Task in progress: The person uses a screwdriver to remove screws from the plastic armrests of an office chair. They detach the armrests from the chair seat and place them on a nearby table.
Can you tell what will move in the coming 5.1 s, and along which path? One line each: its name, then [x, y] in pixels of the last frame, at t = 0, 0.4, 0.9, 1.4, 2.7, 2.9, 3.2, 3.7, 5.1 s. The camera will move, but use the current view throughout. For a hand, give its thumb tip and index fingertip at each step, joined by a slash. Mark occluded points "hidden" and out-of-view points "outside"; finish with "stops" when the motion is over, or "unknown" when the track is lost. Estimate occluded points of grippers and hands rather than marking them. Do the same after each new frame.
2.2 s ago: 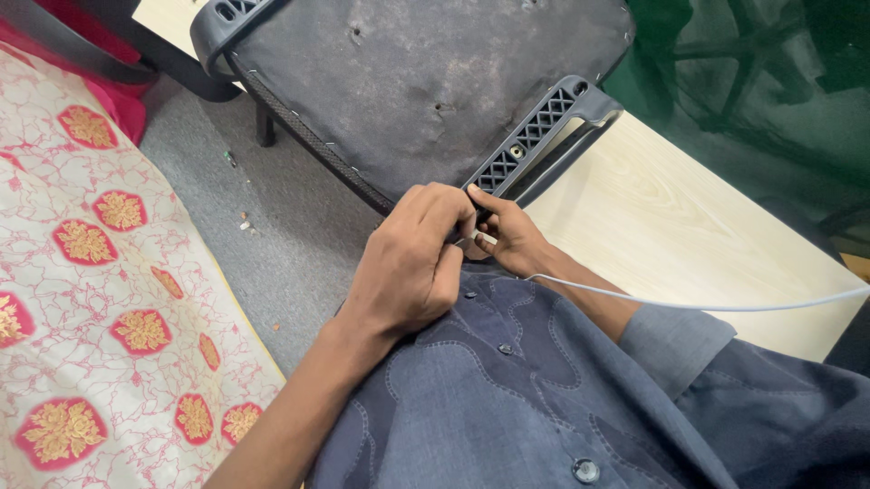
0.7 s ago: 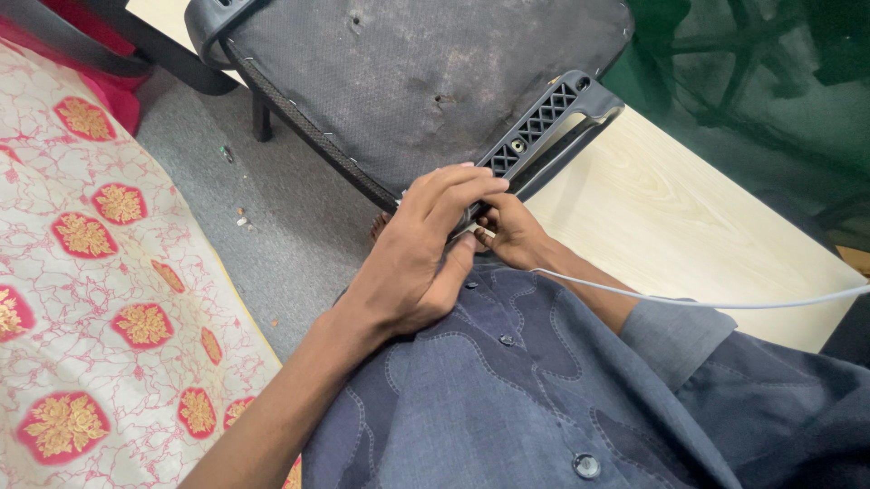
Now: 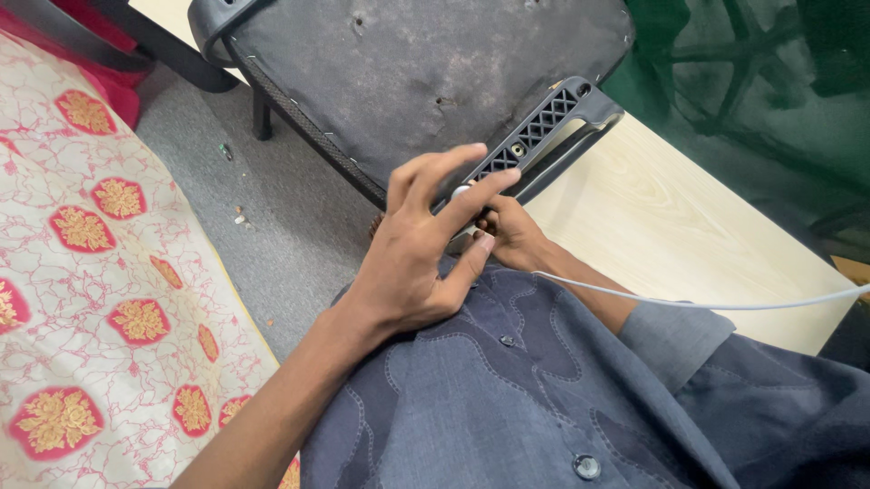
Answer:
screwdriver with grey cap: [461, 198] [458, 219] [426, 203] [427, 204] [445, 236] [444, 231] [443, 228] [479, 234] [502, 217]
black plastic lattice armrest: [541, 143] [537, 149] [546, 150] [547, 154] [552, 177] [553, 178] [558, 173] [548, 163] [553, 163]
left hand: [472, 246]/[496, 192] [452, 241]/[482, 185] [473, 225]/[493, 185] [475, 233]/[494, 192] [467, 261]/[468, 209] [471, 257]/[464, 212] [474, 248]/[466, 211] [494, 253]/[498, 206] [503, 237]/[523, 185]
right hand: [476, 193]/[461, 200] [474, 194]/[470, 203] [492, 184]/[472, 194] [494, 189]/[469, 205] [509, 176]/[484, 180] [506, 176]/[495, 184] [508, 182]/[490, 183] [490, 172]/[479, 183] [496, 167]/[477, 170]

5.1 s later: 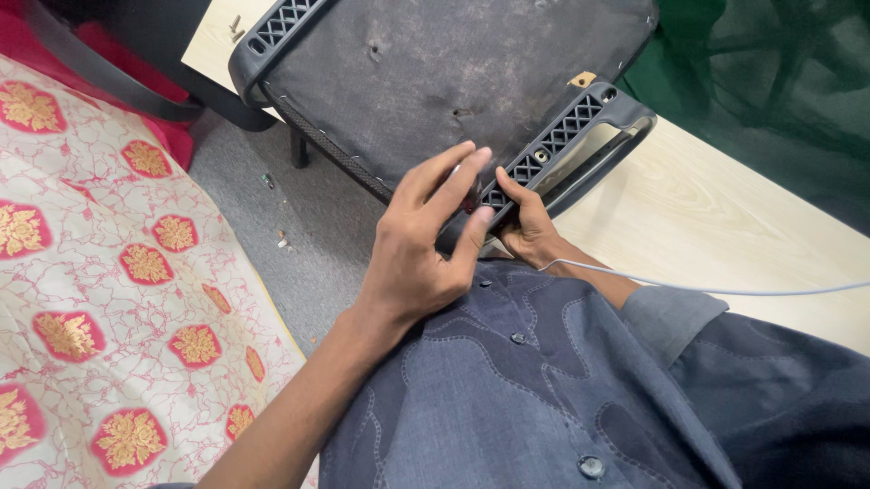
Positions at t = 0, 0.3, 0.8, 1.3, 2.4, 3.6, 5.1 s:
left hand: [476, 215]/[482, 159] [469, 206]/[485, 154] [465, 206]/[476, 152] [468, 203]/[485, 149] [480, 204]/[486, 152] [504, 220]/[477, 184] [481, 216]/[464, 180]

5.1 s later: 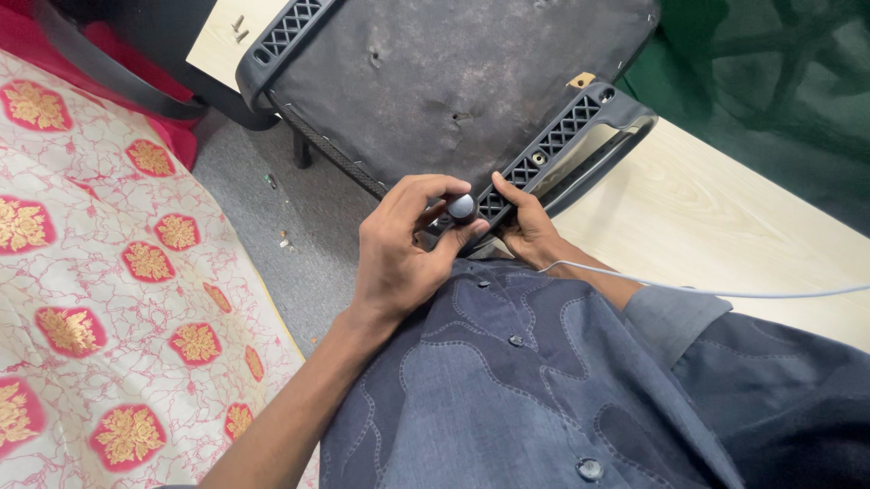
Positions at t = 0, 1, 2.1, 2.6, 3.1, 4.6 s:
left hand: [483, 220]/[466, 185] [486, 221]/[469, 184] [493, 226]/[476, 190] [502, 224]/[482, 191] [459, 243]/[453, 220] [455, 208]/[460, 188]

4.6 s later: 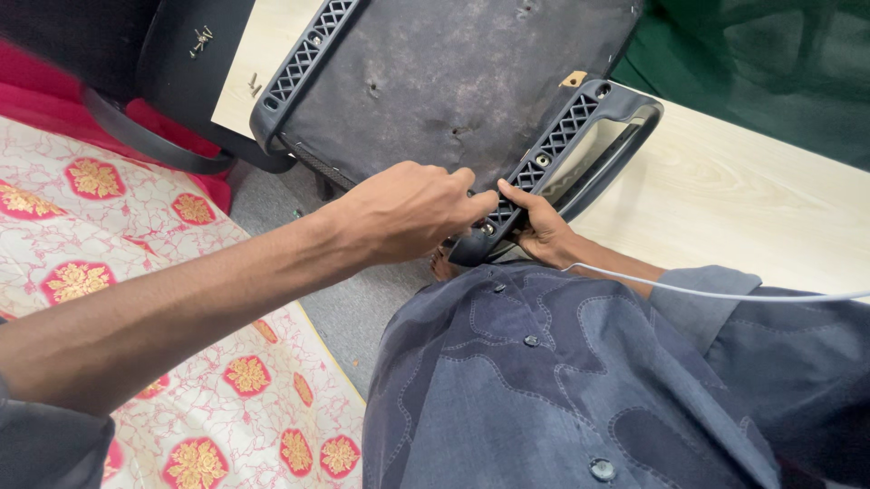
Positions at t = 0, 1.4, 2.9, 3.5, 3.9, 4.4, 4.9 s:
screwdriver with grey cap: [470, 217] [474, 215] [473, 212] [479, 196] [480, 201] [474, 216] [473, 206]
black plastic lattice armrest: [561, 163] [562, 162] [564, 157] [564, 154] [562, 148] stops
left hand: [462, 221]/[463, 202] [480, 242]/[473, 205] [469, 234]/[467, 201] [457, 224]/[482, 198] [471, 243]/[485, 200] [476, 244]/[479, 194] [439, 242]/[471, 233]
right hand: [503, 181]/[498, 192] [503, 178]/[496, 187] [504, 175]/[496, 184] [503, 172]/[495, 180] [504, 169]/[495, 177] stops

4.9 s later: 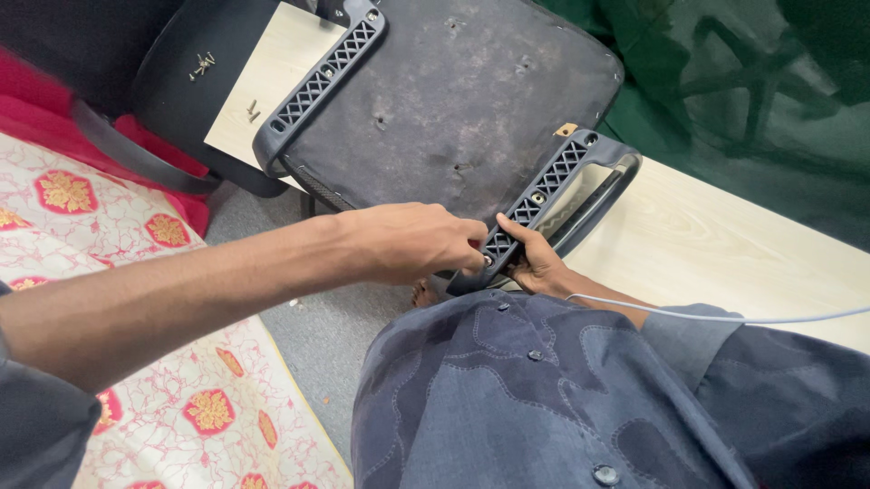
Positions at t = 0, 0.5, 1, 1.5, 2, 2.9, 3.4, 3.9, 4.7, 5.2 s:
left hand: [441, 274]/[471, 269] [467, 271]/[463, 260] [485, 264]/[488, 232] [452, 258]/[460, 244] [448, 267]/[463, 261] [458, 251]/[446, 236] [459, 258]/[455, 236] [481, 252]/[463, 236] [481, 261]/[478, 226] [483, 254]/[457, 231]

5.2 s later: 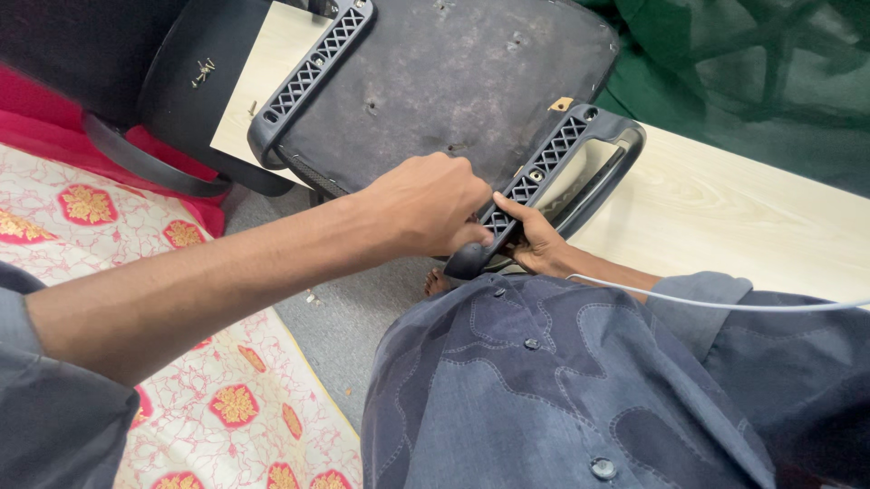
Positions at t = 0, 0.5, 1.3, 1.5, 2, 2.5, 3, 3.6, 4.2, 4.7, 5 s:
left hand: [479, 240]/[451, 220] [483, 238]/[467, 210] [451, 239]/[476, 218] [475, 245]/[467, 214] [464, 244]/[463, 218] [458, 241]/[461, 216] [446, 231]/[481, 221] [468, 231]/[472, 210] [459, 230]/[453, 206] [455, 235]/[465, 222] [470, 245]/[472, 203]

